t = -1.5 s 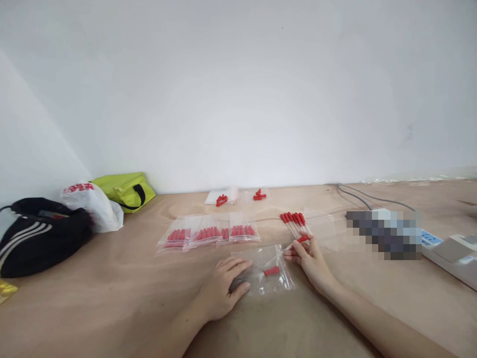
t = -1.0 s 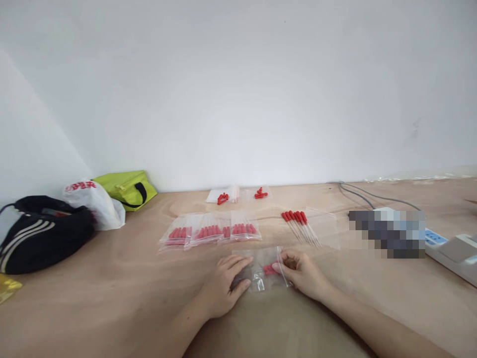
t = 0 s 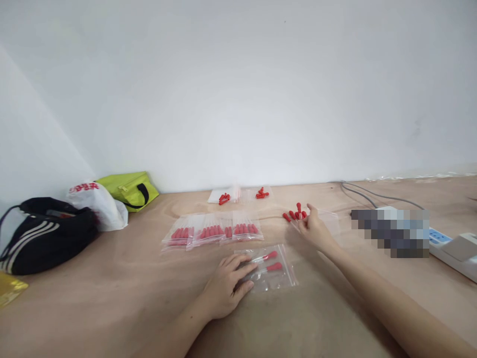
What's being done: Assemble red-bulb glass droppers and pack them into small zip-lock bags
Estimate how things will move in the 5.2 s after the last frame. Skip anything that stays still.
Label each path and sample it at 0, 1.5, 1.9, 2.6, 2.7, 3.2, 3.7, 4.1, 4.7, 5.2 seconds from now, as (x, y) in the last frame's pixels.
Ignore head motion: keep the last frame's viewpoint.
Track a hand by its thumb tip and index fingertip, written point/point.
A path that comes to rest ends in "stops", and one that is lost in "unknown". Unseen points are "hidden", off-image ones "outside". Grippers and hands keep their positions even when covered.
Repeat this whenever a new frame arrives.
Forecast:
red-bulb glass dropper: (300, 216) (265, 267) (265, 267) hidden hidden hidden hidden hidden hidden hidden
red-bulb glass dropper: (288, 220) (288, 220) (285, 219) (280, 250) (275, 253) (264, 259) (264, 259) hidden hidden hidden
red-bulb glass dropper: (294, 218) (294, 218) (294, 218) (294, 218) (294, 218) (294, 218) (288, 218) (307, 241) (299, 250) (273, 262)
left hand: (250, 284)/(260, 268) (250, 283)/(261, 271) (251, 284)/(259, 266) (250, 282)/(257, 258) (250, 282)/(258, 258) (249, 282)/(261, 268) (249, 283)/(258, 266) unknown
right hand: (295, 222)/(300, 209) (292, 231)/(289, 232) (293, 222)/(286, 215) (288, 244)/(287, 241) (284, 250)/(283, 247) (293, 234)/(288, 233) (297, 227)/(293, 216) (303, 235)/(314, 222) (297, 242)/(301, 235) (283, 253)/(280, 251)

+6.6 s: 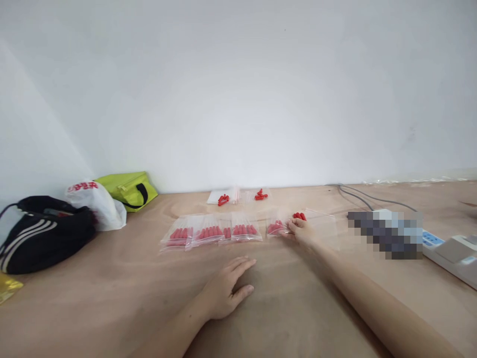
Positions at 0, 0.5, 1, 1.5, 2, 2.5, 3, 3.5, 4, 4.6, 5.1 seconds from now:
clear zip-lock bag: (326, 231) (326, 231) (324, 231) (328, 226) (273, 246) (258, 274) (232, 261) (254, 276) (255, 276) (255, 275) (265, 278)
left hand: (249, 289)/(256, 263) (250, 289)/(258, 266) (250, 289)/(258, 272) (250, 289)/(258, 272) (243, 274)/(247, 247) (250, 283)/(242, 240) (222, 252)/(228, 248) (252, 304)/(258, 271) (252, 302)/(257, 271) (253, 300)/(259, 274) (253, 290)/(258, 268)
right hand: (284, 222)/(287, 227) (311, 218)/(316, 216) (321, 228)/(329, 226) (319, 214)/(322, 208) (266, 247)/(276, 246) (272, 263)/(261, 256) (276, 231)/(272, 228) (291, 237)/(279, 229) (284, 233)/(282, 233) (294, 229)/(288, 224) (304, 220)/(307, 215)

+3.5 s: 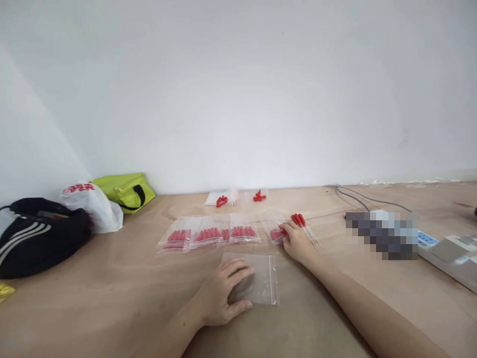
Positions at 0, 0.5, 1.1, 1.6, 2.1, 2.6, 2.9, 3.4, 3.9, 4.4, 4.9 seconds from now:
clear zip-lock bag: (252, 278) (252, 278) (252, 278) (262, 280) (260, 280) (260, 280) (263, 277) (258, 273) (261, 273) (264, 276) (267, 277)
red-bulb glass dropper: (308, 229) (308, 229) (306, 224) (306, 222) (298, 248) (294, 251) (289, 254) (270, 267) (268, 267) (270, 271) (267, 281)
left hand: (250, 307)/(256, 273) (250, 304)/(255, 273) (251, 303)/(257, 276) (251, 293)/(256, 270) (252, 292)/(256, 272) (252, 293)/(257, 271) (252, 290)/(256, 270) (252, 288)/(256, 263) (249, 285)/(253, 262) (244, 287)/(250, 267) (246, 286)/(255, 275)
right hand: (289, 238)/(277, 230) (282, 234)/(280, 234) (292, 231)/(286, 225) (302, 222)/(305, 217) (293, 241)/(298, 226) (290, 244)/(294, 231) (292, 246)/(294, 247) (275, 271)/(280, 268) (279, 266)/(279, 268) (285, 269)/(279, 268) (297, 236)/(297, 238)

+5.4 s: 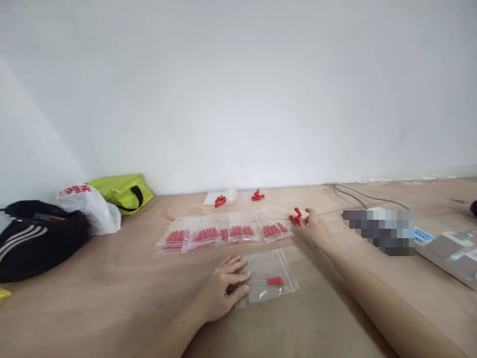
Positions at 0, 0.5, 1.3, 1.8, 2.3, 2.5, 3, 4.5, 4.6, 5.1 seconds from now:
red-bulb glass dropper: (301, 217) (302, 246) (271, 267) (266, 272) (266, 272) (266, 272) (266, 272) hidden hidden hidden
red-bulb glass dropper: hidden (294, 230) (294, 230) (294, 230) (299, 222) (302, 238) (297, 244) (265, 270) stops
red-bulb glass dropper: hidden (301, 228) (301, 228) (301, 228) (301, 228) (301, 228) (301, 228) (295, 226) (299, 223) (300, 241)
left hand: (248, 288)/(254, 274) (249, 295)/(253, 273) (250, 294)/(253, 262) (248, 293)/(244, 284) (250, 294)/(249, 276) (249, 294)/(250, 273) (249, 294)/(250, 273) (249, 294)/(255, 275) stops
right hand: (302, 219)/(303, 211) (296, 239)/(302, 224) (279, 265)/(283, 264) (289, 243)/(289, 247) (298, 229)/(297, 214) (298, 234)/(310, 216) (294, 240)/(304, 227) (301, 228)/(298, 221) (300, 227)/(301, 216) (297, 235)/(306, 223)

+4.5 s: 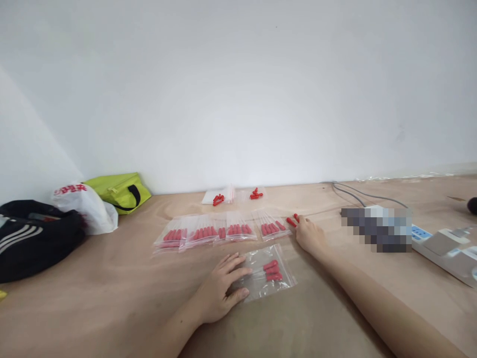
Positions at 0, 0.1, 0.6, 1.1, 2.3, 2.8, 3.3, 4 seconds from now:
red-bulb glass dropper: (294, 225) (297, 222) (299, 240) (290, 244) (257, 259) (257, 259) hidden hidden
red-bulb glass dropper: (297, 218) (297, 218) (297, 218) (297, 218) (306, 219) (295, 237) (285, 245) (266, 256)
right hand: (300, 227)/(297, 220) (299, 226)/(299, 215) (295, 234)/(304, 222) (294, 236)/(298, 238) (304, 225)/(313, 209) (291, 233)/(303, 223) (286, 239)/(290, 236) (273, 247)/(278, 254)

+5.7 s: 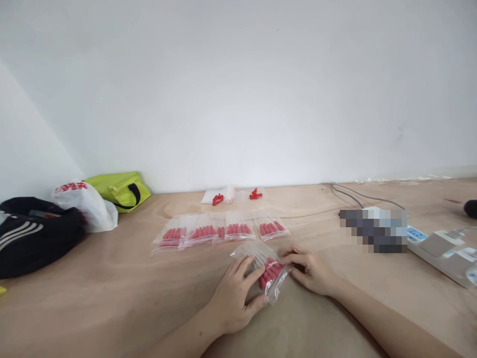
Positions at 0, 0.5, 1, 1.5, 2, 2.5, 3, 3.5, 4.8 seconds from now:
clear zip-lock bag: (262, 267) (263, 258) (262, 258) (262, 256) (262, 256) (261, 254) stops
left hand: (265, 302)/(265, 270) (254, 286)/(261, 269) (257, 273)/(263, 262) (250, 272)/(262, 265) (251, 278)/(258, 269) (243, 266)/(251, 266) (242, 265)/(248, 268) (244, 265)/(247, 270) (245, 268)/(249, 272)
right hand: (292, 270)/(277, 269) (280, 272)/(271, 272) (272, 271)/(265, 265) (271, 263)/(266, 263) (284, 271)/(273, 266) (281, 264)/(279, 268) (280, 262)/(280, 267) (275, 263)/(273, 266) (273, 265)/(272, 268)

